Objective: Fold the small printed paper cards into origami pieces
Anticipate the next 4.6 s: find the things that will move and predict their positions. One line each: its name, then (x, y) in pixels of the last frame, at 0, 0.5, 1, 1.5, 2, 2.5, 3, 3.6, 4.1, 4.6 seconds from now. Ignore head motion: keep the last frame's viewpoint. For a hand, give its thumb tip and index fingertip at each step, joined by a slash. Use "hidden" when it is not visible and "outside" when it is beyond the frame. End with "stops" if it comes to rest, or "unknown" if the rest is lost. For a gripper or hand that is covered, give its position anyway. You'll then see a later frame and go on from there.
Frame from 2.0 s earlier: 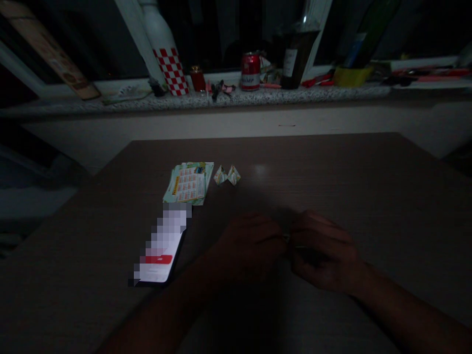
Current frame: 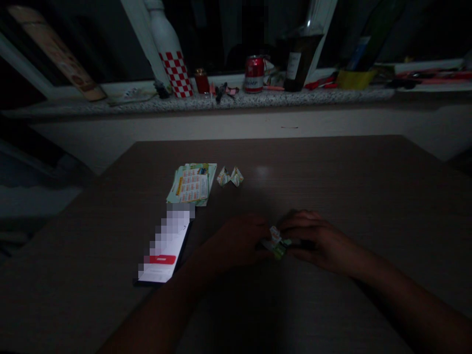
small folded printed paper: (278, 244) (276, 242) (276, 241) (277, 242) (276, 242) (276, 242) (277, 241) (278, 241) (284, 231) (287, 231)
left hand: (274, 256)/(271, 244) (274, 246)/(268, 244) (272, 235)/(264, 237) (271, 234)/(264, 234) (268, 233)/(263, 234) (269, 233)/(263, 233) (270, 233)/(263, 233) (270, 233)/(264, 233) (275, 224)/(269, 231) (277, 224)/(272, 225)
right hand: (288, 254)/(278, 244) (291, 248)/(283, 243) (289, 238)/(288, 241) (289, 237)/(288, 241) (288, 236)/(289, 243) (282, 239)/(288, 243) (289, 237)/(291, 243) (284, 240)/(272, 228) (283, 230)/(286, 217) (285, 229)/(285, 216)

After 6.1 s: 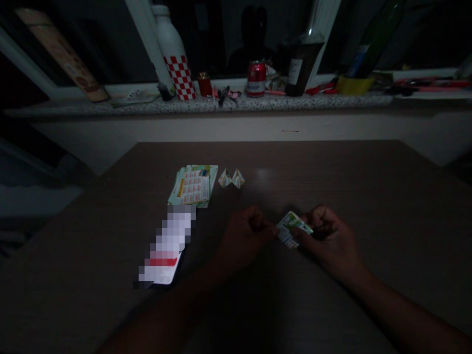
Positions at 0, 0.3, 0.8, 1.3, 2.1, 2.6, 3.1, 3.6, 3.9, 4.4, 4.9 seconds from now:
small folded printed paper: (292, 229) (291, 229) (284, 223) (284, 235) (289, 233) (285, 230) (282, 227) (286, 220) (287, 216) (287, 222) (288, 226)
left hand: (280, 231)/(258, 229) (280, 230)/(264, 228) (272, 224)/(262, 225) (271, 229)/(268, 228) (288, 244)/(287, 234) (285, 232)/(267, 232) (271, 223)/(273, 222) (275, 231)/(277, 219) (280, 229)/(281, 226) (280, 227)/(277, 236) (281, 229)/(276, 235)
right hand: (294, 229)/(318, 232) (294, 230)/(301, 218) (299, 224)/(303, 216) (295, 230)/(290, 211) (296, 238)/(294, 235) (294, 232)/(299, 222) (301, 232)/(292, 225) (302, 230)/(296, 224) (301, 229)/(298, 227) (297, 229)/(300, 235) (296, 229)/(302, 236)

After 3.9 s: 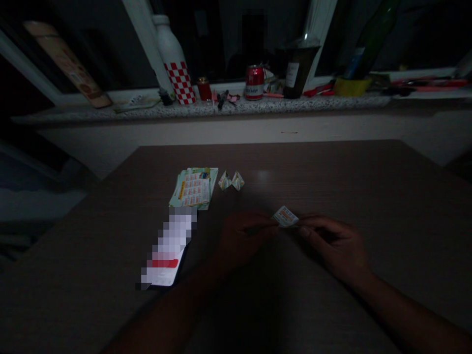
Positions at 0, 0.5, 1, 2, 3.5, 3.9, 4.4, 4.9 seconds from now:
small folded printed paper: (285, 217) (286, 223) (286, 227) (282, 239) (289, 240) (289, 240) (288, 239) (286, 236)
left hand: (278, 231)/(280, 227) (279, 229)/(276, 237) (279, 230)/(274, 236) (280, 234)/(286, 237) (284, 245)/(275, 244) (280, 243)/(280, 242) (279, 243)/(279, 243) (276, 239)/(276, 241)
right hand: (299, 230)/(296, 228) (295, 230)/(298, 236) (295, 230)/(300, 237) (293, 248)/(285, 243) (294, 242)/(291, 243) (291, 244)/(289, 244) (294, 242)/(293, 243) (295, 242)/(293, 241)

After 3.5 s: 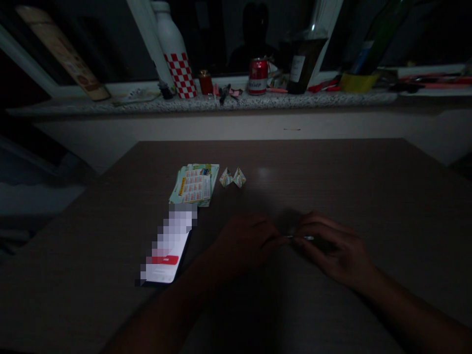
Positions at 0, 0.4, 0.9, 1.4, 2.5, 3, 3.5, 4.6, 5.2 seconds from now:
small folded printed paper: (293, 238) (293, 239) (292, 238) (290, 234) (291, 234) (289, 226) (291, 227) (293, 230) (294, 230)
left hand: (287, 244)/(277, 243) (283, 242)/(283, 241) (282, 242)/(282, 242) (279, 237)/(279, 239) (282, 240)/(283, 236) (273, 231)/(275, 222) (271, 230)/(276, 229) (284, 241)/(285, 228) (283, 243)/(288, 227)
right hand: (298, 240)/(295, 241) (295, 243)/(292, 242) (298, 241)/(297, 241) (299, 240)/(297, 239) (307, 240)/(302, 240) (307, 233)/(305, 233) (308, 234)/(304, 234) (298, 238)/(298, 229) (300, 239)/(300, 230)

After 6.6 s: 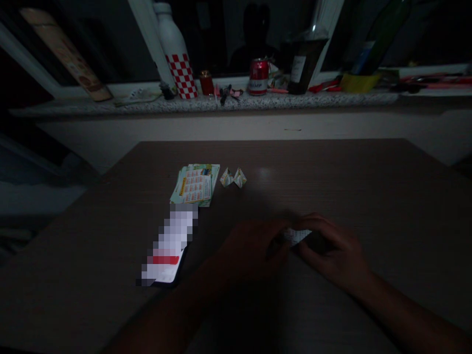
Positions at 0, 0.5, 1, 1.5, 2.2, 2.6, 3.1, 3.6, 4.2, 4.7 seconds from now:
small folded printed paper: (296, 236) (299, 242) (307, 254) (308, 250) (291, 229) (289, 231) (288, 238) (279, 228) (282, 236) (283, 242)
left hand: (289, 248)/(291, 229) (291, 234)/(294, 232) (304, 258)/(292, 248) (302, 251)/(294, 252) (286, 240)/(292, 235) (286, 235)/(287, 239) (286, 232)/(289, 234) (276, 221)/(276, 223) (279, 223)/(272, 242) (282, 226)/(270, 245)
right hand: (301, 240)/(294, 231) (302, 241)/(297, 232) (297, 248)/(299, 247) (293, 251)/(310, 242) (298, 244)/(293, 243) (294, 235)/(293, 234) (292, 239)/(294, 227) (280, 235)/(284, 242) (285, 239)/(288, 248) (285, 233)/(287, 251)

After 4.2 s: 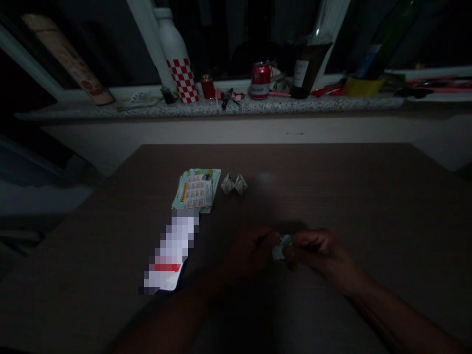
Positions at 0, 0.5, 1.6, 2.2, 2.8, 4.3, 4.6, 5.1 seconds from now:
small folded printed paper: (282, 248) (282, 254) (288, 245) (286, 242) (284, 244) (285, 239) (286, 237) (289, 247)
left hand: (279, 235)/(272, 252) (282, 238)/(269, 256) (284, 231)/(290, 258) (280, 231)/(278, 257) (279, 231)/(276, 255) (277, 238)/(277, 230) (279, 242)/(281, 235) (286, 243)/(284, 244)
right hand: (284, 252)/(288, 260) (285, 245)/(286, 262) (287, 252)/(290, 272) (290, 239)/(291, 267) (293, 243)/(294, 266) (294, 247)/(286, 232) (296, 242)/(286, 234) (296, 244)/(295, 250)

